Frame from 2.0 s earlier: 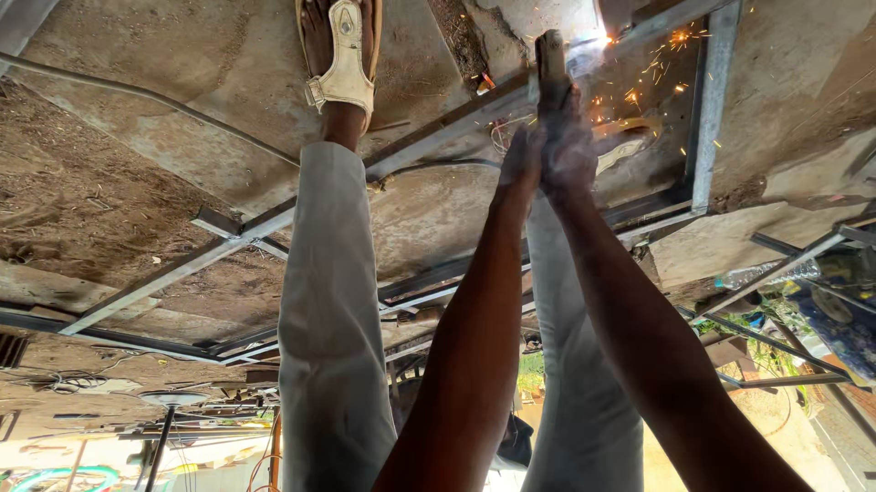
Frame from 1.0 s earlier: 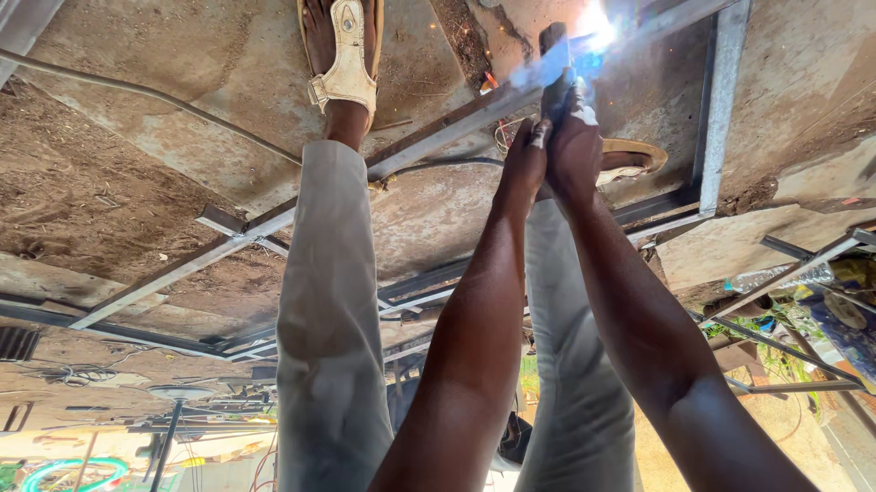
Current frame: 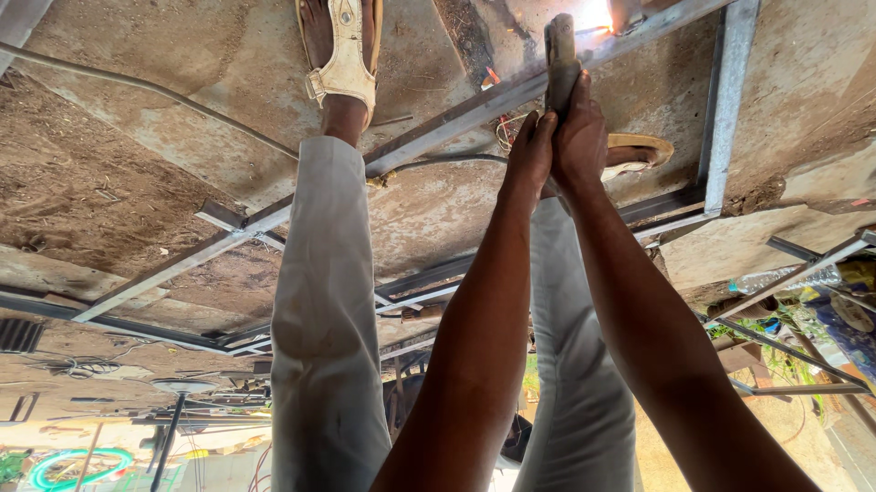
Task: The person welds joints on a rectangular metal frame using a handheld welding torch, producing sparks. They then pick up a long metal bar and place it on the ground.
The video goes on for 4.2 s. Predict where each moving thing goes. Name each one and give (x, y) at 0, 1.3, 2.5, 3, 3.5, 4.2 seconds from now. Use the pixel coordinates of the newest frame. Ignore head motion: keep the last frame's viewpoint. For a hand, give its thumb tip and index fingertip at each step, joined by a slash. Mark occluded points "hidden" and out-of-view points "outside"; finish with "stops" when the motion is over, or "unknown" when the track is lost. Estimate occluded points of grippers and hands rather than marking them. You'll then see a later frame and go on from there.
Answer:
welding electrode holder: (561, 64) (662, 79) (679, 58) (689, 62) (676, 54) (665, 55)
left hand: (550, 114)/(543, 110) (638, 134)/(612, 96) (666, 96)/(637, 48) (675, 97)/(644, 59) (676, 100)/(645, 74) (679, 100)/(646, 71)
right hand: (560, 102)/(586, 73) (647, 130)/(692, 105) (674, 90)/(670, 81) (692, 92)/(694, 78) (662, 87)/(638, 96) (635, 92)/(632, 91)

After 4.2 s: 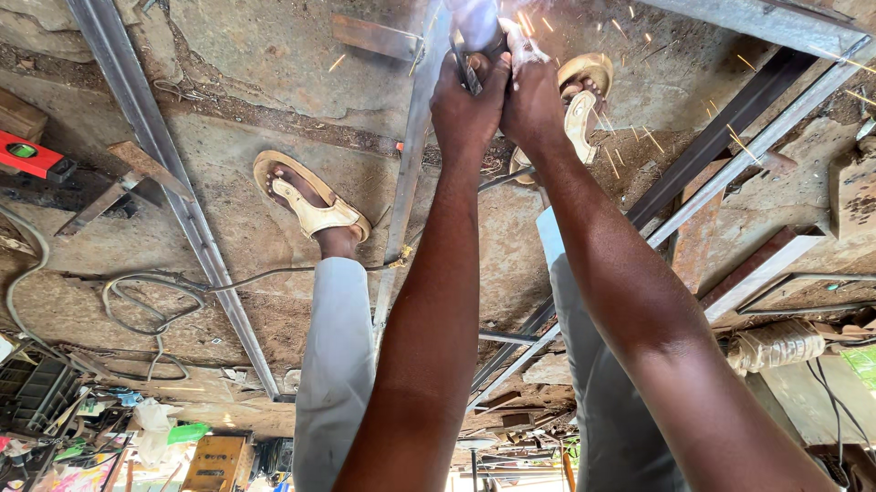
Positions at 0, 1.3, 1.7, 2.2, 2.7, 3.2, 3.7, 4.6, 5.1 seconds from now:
welding electrode holder: (478, 30) (480, 36) (478, 36) (484, 37) (482, 37) (484, 41) (481, 39) (484, 44) (487, 47)
left hand: (507, 60)/(469, 59) (506, 63)/(472, 64) (506, 63)/(475, 64) (509, 64)/(479, 59) (510, 65)/(478, 64) (509, 66)/(483, 74) stops
right hand: (494, 73)/(505, 67) (481, 66)/(493, 53) (481, 63)/(493, 32) (488, 61)/(496, 32) (483, 61)/(497, 45) (487, 68)/(498, 61) (481, 67)/(498, 48) (484, 66)/(492, 48) (490, 67)/(495, 69)

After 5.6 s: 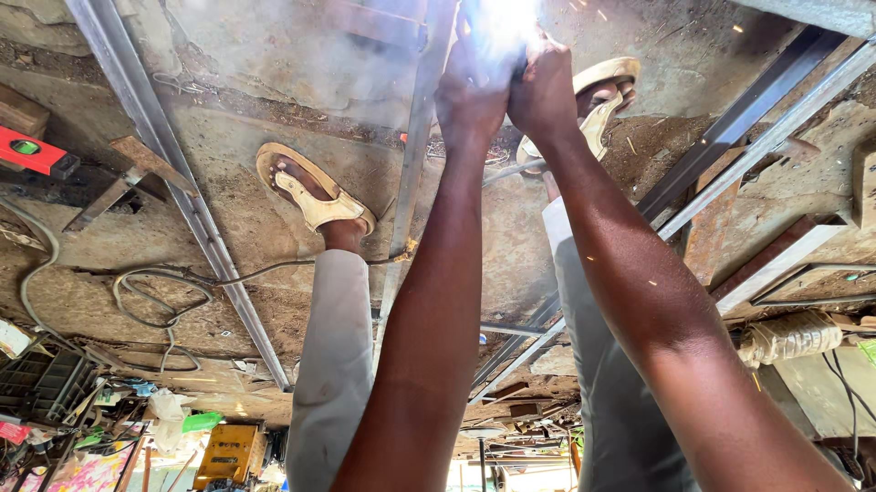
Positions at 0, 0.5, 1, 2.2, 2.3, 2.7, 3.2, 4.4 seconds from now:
welding electrode holder: (498, 30) (497, 25) (488, 31) outside outside outside outside outside
left hand: (515, 51)/(478, 30) (509, 55)/(473, 38) (515, 54)/(467, 36) outside outside outside outside outside
right hand: (501, 59)/(502, 51) (518, 61)/(525, 60) (496, 40)/(498, 21) outside/(588, 477) outside outside outside outside

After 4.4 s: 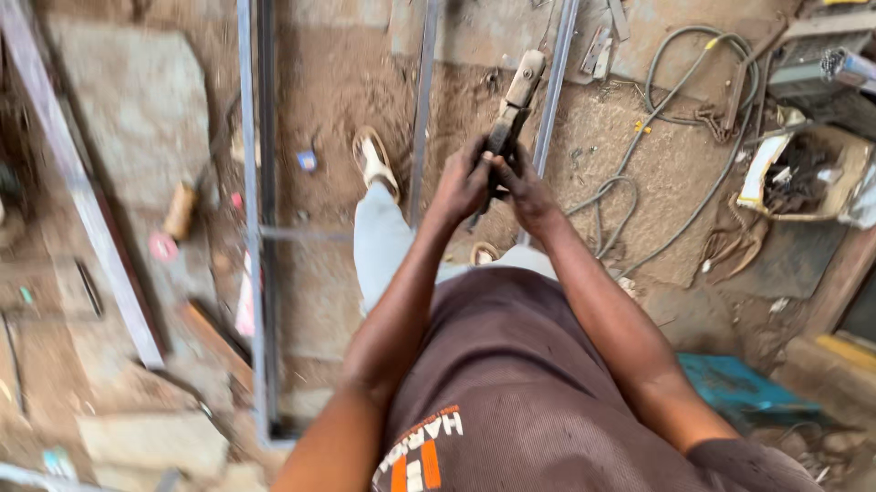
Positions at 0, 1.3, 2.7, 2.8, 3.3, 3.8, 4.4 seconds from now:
welding electrode holder: (511, 116) (462, 8) outside outside outside stops
left hand: (488, 162)/(494, 150) (447, 27)/outside (448, 2)/(427, 0) (448, 2)/(427, 0) outside outside (457, 0)/(437, 1)
right hand: (498, 164)/(496, 142) (450, 0)/(457, 17) outside/(449, 1) outside/(449, 2) outside/(449, 2) stops

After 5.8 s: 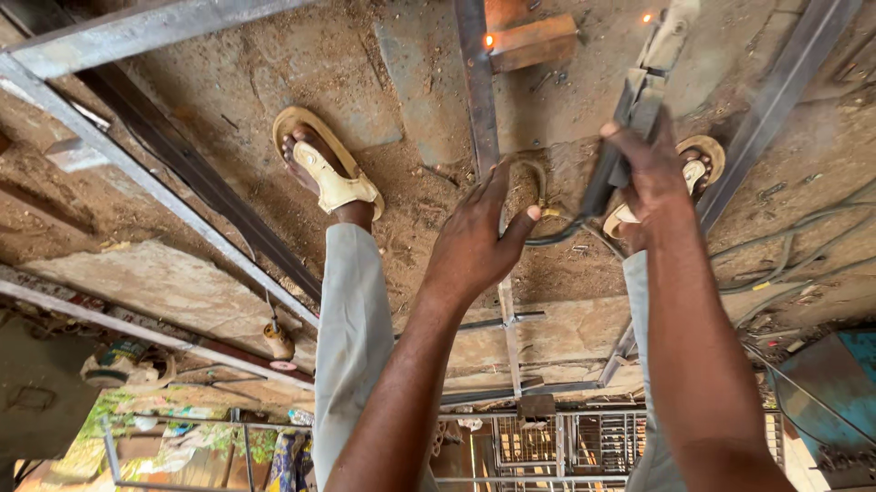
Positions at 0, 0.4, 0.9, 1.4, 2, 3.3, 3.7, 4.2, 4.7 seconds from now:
welding electrode holder: (635, 112) (675, 32) (685, 30) (696, 29) (568, 96) (482, 48) stops
left hand: (538, 210)/(499, 164) (528, 218)/(494, 172) (525, 224)/(494, 177) (524, 228)/(495, 181) (525, 227)/(476, 163) (497, 227)/(464, 176) stops
right hand: (613, 134)/(640, 102) (655, 71)/(704, 32) (670, 62)/(709, 31) (677, 64)/(709, 42) (546, 105)/(575, 55) (441, 59)/(484, 10) (444, 58)/(488, 2) (448, 60)/(487, 14) (450, 61)/(487, 10)

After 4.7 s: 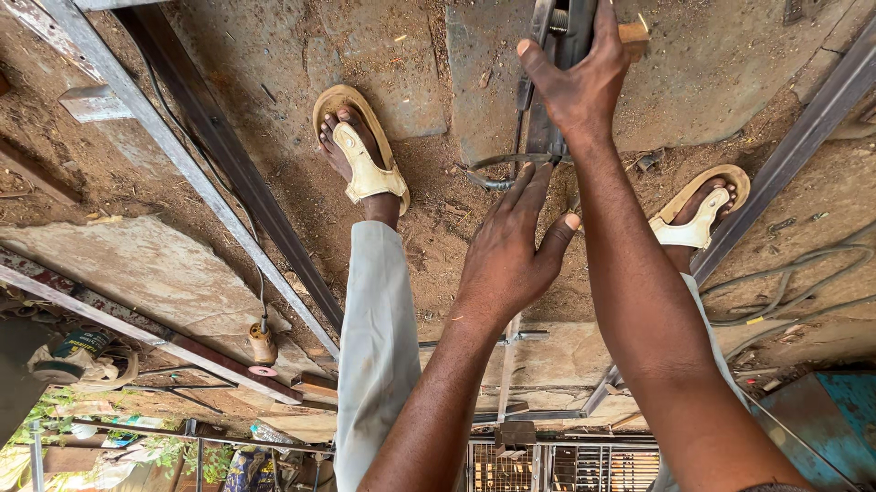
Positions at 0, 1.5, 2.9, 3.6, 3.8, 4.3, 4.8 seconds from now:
welding electrode holder: (565, 36) (563, 42) (557, 48) (557, 50) (556, 51) (584, 81) (570, 71)
right hand: (529, 47)/(574, 1) (528, 56)/(566, 12) (522, 58)/(566, 8) (524, 54)/(562, 14) (522, 54)/(566, 3) (578, 64)/(588, 30) (557, 58)/(587, 34)

